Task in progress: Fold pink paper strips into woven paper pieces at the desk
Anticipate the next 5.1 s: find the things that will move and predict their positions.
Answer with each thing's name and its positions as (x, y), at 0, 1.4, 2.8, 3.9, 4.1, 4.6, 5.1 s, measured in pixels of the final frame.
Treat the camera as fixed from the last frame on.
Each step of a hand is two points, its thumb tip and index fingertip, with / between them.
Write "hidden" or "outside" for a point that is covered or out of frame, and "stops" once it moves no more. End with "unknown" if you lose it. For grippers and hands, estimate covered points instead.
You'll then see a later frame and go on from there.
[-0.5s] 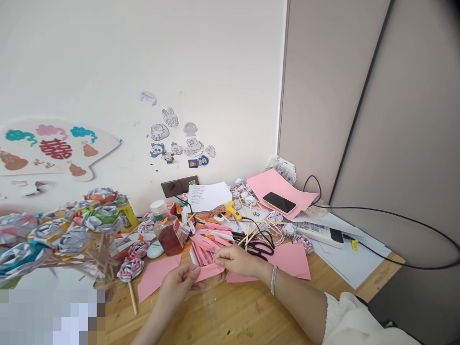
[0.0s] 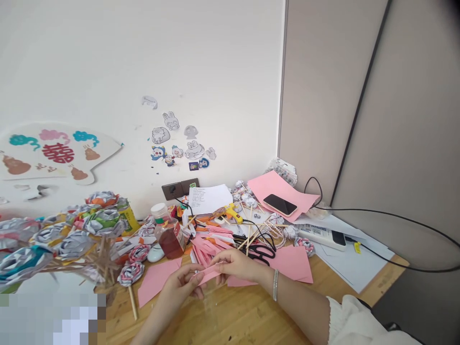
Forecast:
folded pink paper strip: (209, 274) (204, 271) (208, 290) (201, 290) (200, 288) (198, 284) (198, 279)
left hand: (207, 274)/(207, 271) (199, 266)/(199, 271) (212, 274)/(202, 306) (197, 266)/(193, 287) (194, 266)/(192, 287) (187, 264)/(185, 284) (188, 263)/(188, 282)
right hand: (213, 269)/(207, 268) (208, 275)/(212, 287) (207, 302)/(220, 315) (205, 313)/(219, 321) (207, 308)/(219, 321) (211, 298)/(217, 313) (211, 290)/(217, 307)

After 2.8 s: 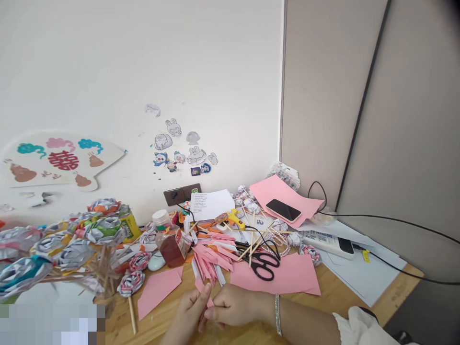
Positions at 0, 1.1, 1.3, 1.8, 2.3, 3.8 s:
folded pink paper strip: (210, 303) (203, 302) (202, 300) (200, 296) (200, 291) (196, 299)
left hand: (214, 285)/(204, 320) (198, 276)/(194, 299) (196, 276)/(193, 299) (188, 274)/(186, 295) (189, 272)/(190, 294) (187, 274)/(186, 300)
right hand: (209, 316)/(223, 330) (207, 328)/(222, 337) (209, 323)/(221, 337) (213, 312)/(219, 328) (213, 303)/(220, 322) (215, 315)/(220, 332)

